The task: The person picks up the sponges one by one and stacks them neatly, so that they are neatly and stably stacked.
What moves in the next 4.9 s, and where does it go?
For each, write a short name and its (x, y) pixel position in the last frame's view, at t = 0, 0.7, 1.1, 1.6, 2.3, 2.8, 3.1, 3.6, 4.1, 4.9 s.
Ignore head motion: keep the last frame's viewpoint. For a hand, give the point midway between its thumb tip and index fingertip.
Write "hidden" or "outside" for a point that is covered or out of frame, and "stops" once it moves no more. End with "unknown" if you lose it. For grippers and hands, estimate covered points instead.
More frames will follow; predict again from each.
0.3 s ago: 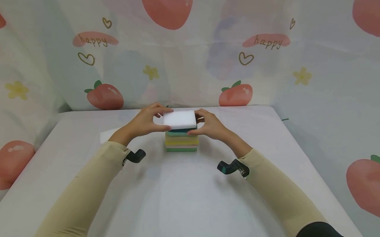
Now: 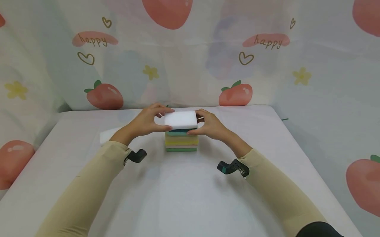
left hand: (180, 120) (181, 120) (182, 120) (182, 120) (181, 119) (168, 114) (155, 122) (143, 128) stops

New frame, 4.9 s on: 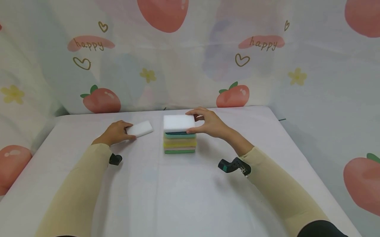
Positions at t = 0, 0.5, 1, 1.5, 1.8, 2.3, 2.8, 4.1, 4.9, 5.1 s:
white sponge: (140, 129) (139, 128) (141, 125) (142, 123) (142, 121) (144, 118) (145, 118) (145, 114) (152, 116) (155, 117)
left hand: (141, 132) (141, 131) (143, 127) (145, 125) (145, 124) (146, 122) (147, 121) (147, 118) (154, 119) (156, 119)

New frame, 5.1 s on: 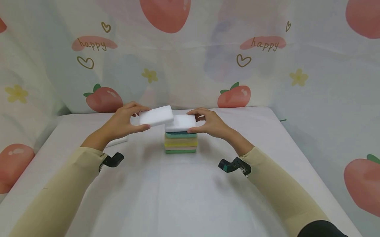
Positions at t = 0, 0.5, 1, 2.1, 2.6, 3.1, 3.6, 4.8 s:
white sponge: (156, 117) (161, 117) (167, 118) (175, 118) (175, 118) (178, 118) stops
left hand: (158, 119) (163, 120) (168, 120) (176, 120) (176, 118) (180, 118) stops

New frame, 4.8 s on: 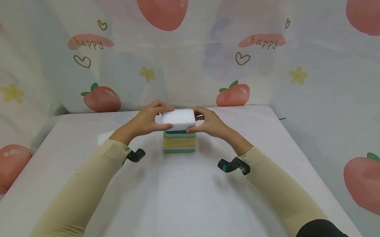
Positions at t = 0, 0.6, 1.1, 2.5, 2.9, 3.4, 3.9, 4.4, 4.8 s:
white sponge: (104, 137) (104, 137) (104, 137) (104, 137) (104, 137) (104, 137) (115, 136) stops
left hand: (180, 119) (180, 119) (180, 118) (123, 130) (116, 137) (113, 141) stops

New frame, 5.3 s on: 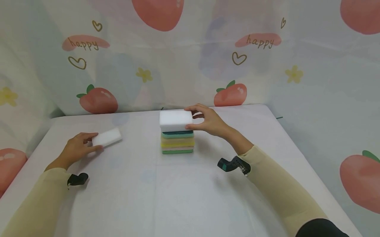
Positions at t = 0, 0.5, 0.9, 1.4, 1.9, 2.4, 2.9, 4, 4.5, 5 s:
white sponge: (106, 138) (106, 135) (108, 133) (115, 128) (119, 125) (123, 121) (127, 118) (134, 113) (139, 113) (145, 115)
left hand: (108, 141) (107, 137) (109, 135) (116, 131) (119, 128) (124, 124) (127, 121) (135, 117) (139, 116) (145, 117)

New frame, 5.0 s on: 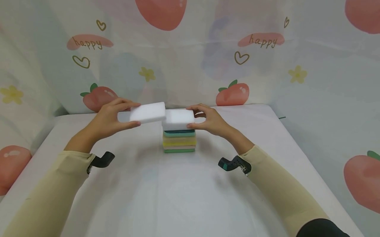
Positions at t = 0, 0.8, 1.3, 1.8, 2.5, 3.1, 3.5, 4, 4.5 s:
white sponge: (148, 113) (159, 113) (166, 112) (172, 112) (178, 112) stops
left hand: (147, 116) (159, 116) (166, 114) (171, 114) (177, 113) stops

